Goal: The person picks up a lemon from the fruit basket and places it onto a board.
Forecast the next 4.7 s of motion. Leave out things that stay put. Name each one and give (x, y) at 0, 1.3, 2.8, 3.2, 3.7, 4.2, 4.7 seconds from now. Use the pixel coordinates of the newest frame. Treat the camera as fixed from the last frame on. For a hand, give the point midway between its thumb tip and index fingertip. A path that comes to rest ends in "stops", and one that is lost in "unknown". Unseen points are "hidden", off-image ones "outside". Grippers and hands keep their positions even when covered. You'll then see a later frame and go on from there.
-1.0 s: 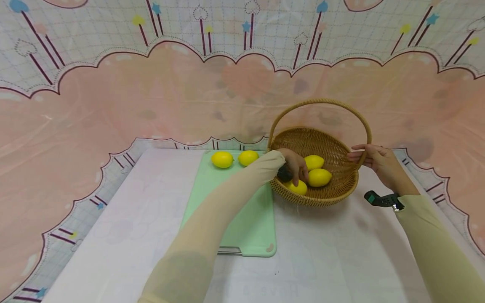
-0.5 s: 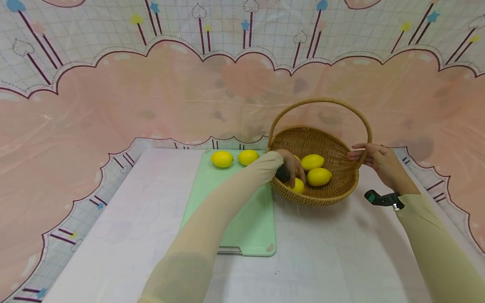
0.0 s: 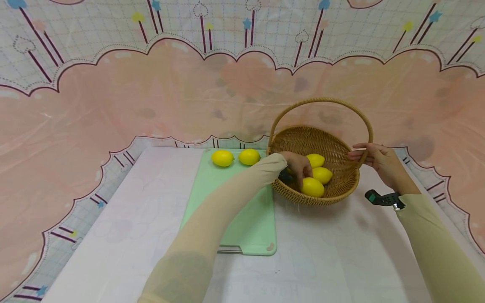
yellow lemon: (312, 188) (319, 187) (322, 186) (322, 187) (323, 185) (327, 173) (323, 163)
left hand: (304, 184) (317, 185) (320, 184) (319, 186) (320, 184) (323, 173) (320, 162)

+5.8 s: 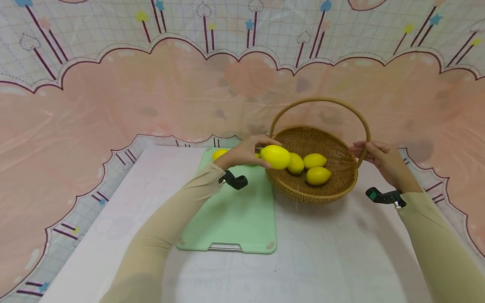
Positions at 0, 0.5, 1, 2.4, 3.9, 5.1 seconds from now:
yellow lemon: (275, 157) (259, 157) (248, 163) (249, 174) (249, 173) (251, 168)
left hand: (272, 156) (255, 156) (243, 163) (244, 174) (242, 169) (277, 143)

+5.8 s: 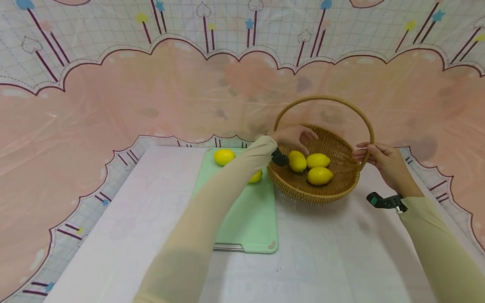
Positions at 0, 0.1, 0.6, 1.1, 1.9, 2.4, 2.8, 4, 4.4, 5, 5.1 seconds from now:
yellow lemon: (297, 162) (297, 162) (297, 163) (298, 163) (296, 176) (300, 175) (301, 176) (302, 177) (305, 172) (306, 161) (306, 159)
left hand: (308, 147) (308, 149) (303, 155) (300, 156) (292, 175) (297, 172) (300, 174) (300, 174) (304, 170) (303, 160) (304, 159)

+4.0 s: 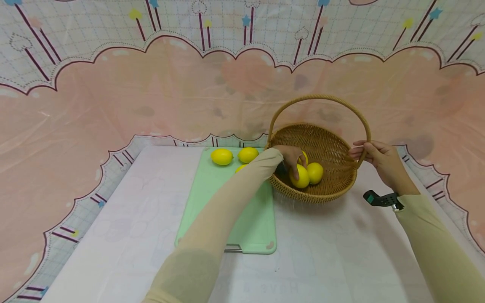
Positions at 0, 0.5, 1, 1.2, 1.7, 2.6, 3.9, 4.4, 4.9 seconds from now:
yellow lemon: (300, 176) (303, 171) (304, 160) (304, 158) (301, 153) (270, 150) (221, 162) (217, 170) (216, 174)
left hand: (298, 173) (302, 169) (301, 159) (302, 158) (297, 153) (267, 149) (217, 161) (214, 169) (213, 172)

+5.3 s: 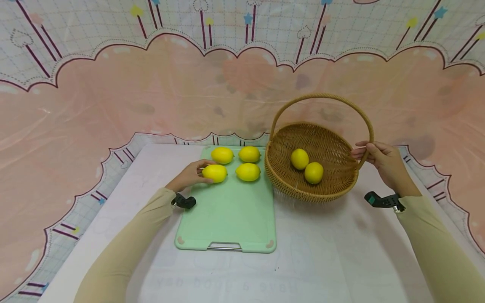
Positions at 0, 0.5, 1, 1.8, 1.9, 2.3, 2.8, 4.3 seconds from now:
left hand: (211, 172) (212, 172) (213, 172) (212, 171) (212, 170) (207, 162) (223, 146) (318, 153)

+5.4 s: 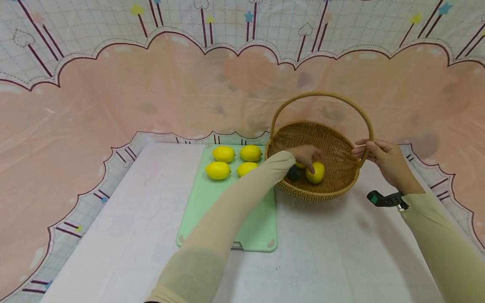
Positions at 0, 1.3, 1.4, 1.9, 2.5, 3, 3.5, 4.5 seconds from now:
yellow lemon: (315, 173) (315, 179) (315, 179) (315, 179) (319, 176) (317, 178) (314, 179) (324, 167)
left hand: (314, 167) (316, 177) (317, 177) (314, 180) (316, 175) (317, 178) (313, 180) (320, 167)

